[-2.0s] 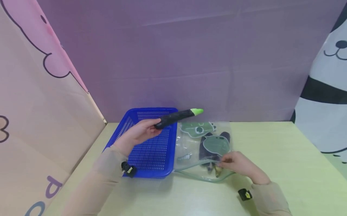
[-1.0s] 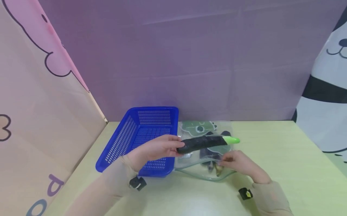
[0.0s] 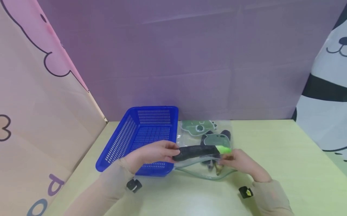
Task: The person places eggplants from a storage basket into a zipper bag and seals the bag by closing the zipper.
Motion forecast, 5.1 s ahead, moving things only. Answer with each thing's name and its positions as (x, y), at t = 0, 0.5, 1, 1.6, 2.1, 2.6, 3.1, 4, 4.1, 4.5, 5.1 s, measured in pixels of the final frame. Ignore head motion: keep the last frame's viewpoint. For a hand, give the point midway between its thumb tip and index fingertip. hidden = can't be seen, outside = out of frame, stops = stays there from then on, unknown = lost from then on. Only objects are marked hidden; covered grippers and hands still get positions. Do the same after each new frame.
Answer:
dark eggplant with bright green stem: (200, 151) (200, 164) (203, 172) (200, 173) (198, 170) (197, 169) (198, 167) (196, 168) (195, 168) (193, 166) (207, 177)
left hand: (181, 152) (182, 169) (185, 179) (185, 182) (185, 179) (185, 177) (182, 173) (182, 175) (181, 174) (182, 171) (196, 179)

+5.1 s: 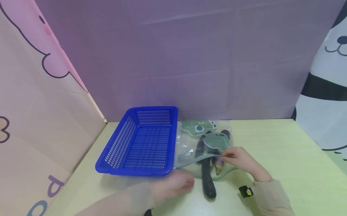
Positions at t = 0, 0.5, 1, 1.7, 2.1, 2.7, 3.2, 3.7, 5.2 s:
dark eggplant with bright green stem: (207, 177) (206, 174) (204, 173) (195, 167) (193, 167) (195, 163) (195, 160) (195, 157) (193, 145)
left hand: (196, 180) (208, 185) (205, 186) (196, 178) (195, 177) (196, 172) (195, 167) (195, 164) (196, 152)

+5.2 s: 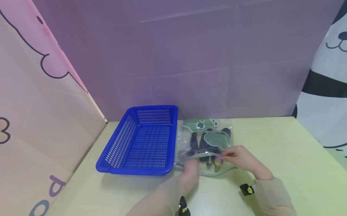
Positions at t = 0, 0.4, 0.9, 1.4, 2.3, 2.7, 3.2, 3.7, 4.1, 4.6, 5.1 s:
left hand: (197, 150) (194, 148) (195, 146) (201, 155) (204, 154) (196, 153) (193, 158) (184, 159) (184, 156) stops
right hand: (222, 158) (223, 158) (222, 159) (222, 158) (223, 155) (224, 154) (225, 152) (228, 143) (228, 143) (219, 146) (218, 173)

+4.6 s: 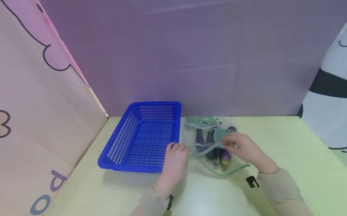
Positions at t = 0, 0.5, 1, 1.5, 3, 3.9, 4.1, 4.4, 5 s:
right hand: (224, 145) (222, 172) (211, 165) (201, 158) (194, 157) (199, 160) (203, 161) (212, 164) (216, 165)

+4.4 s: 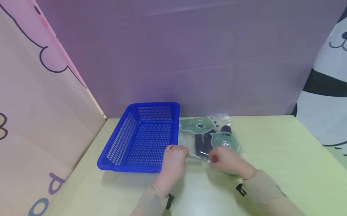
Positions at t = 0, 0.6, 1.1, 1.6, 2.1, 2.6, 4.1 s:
left hand: (183, 156) (190, 157) (185, 156) (184, 157) (186, 157) (194, 162) (194, 164)
right hand: (211, 162) (215, 164) (211, 163) (219, 166) (225, 166) (223, 164) (239, 165)

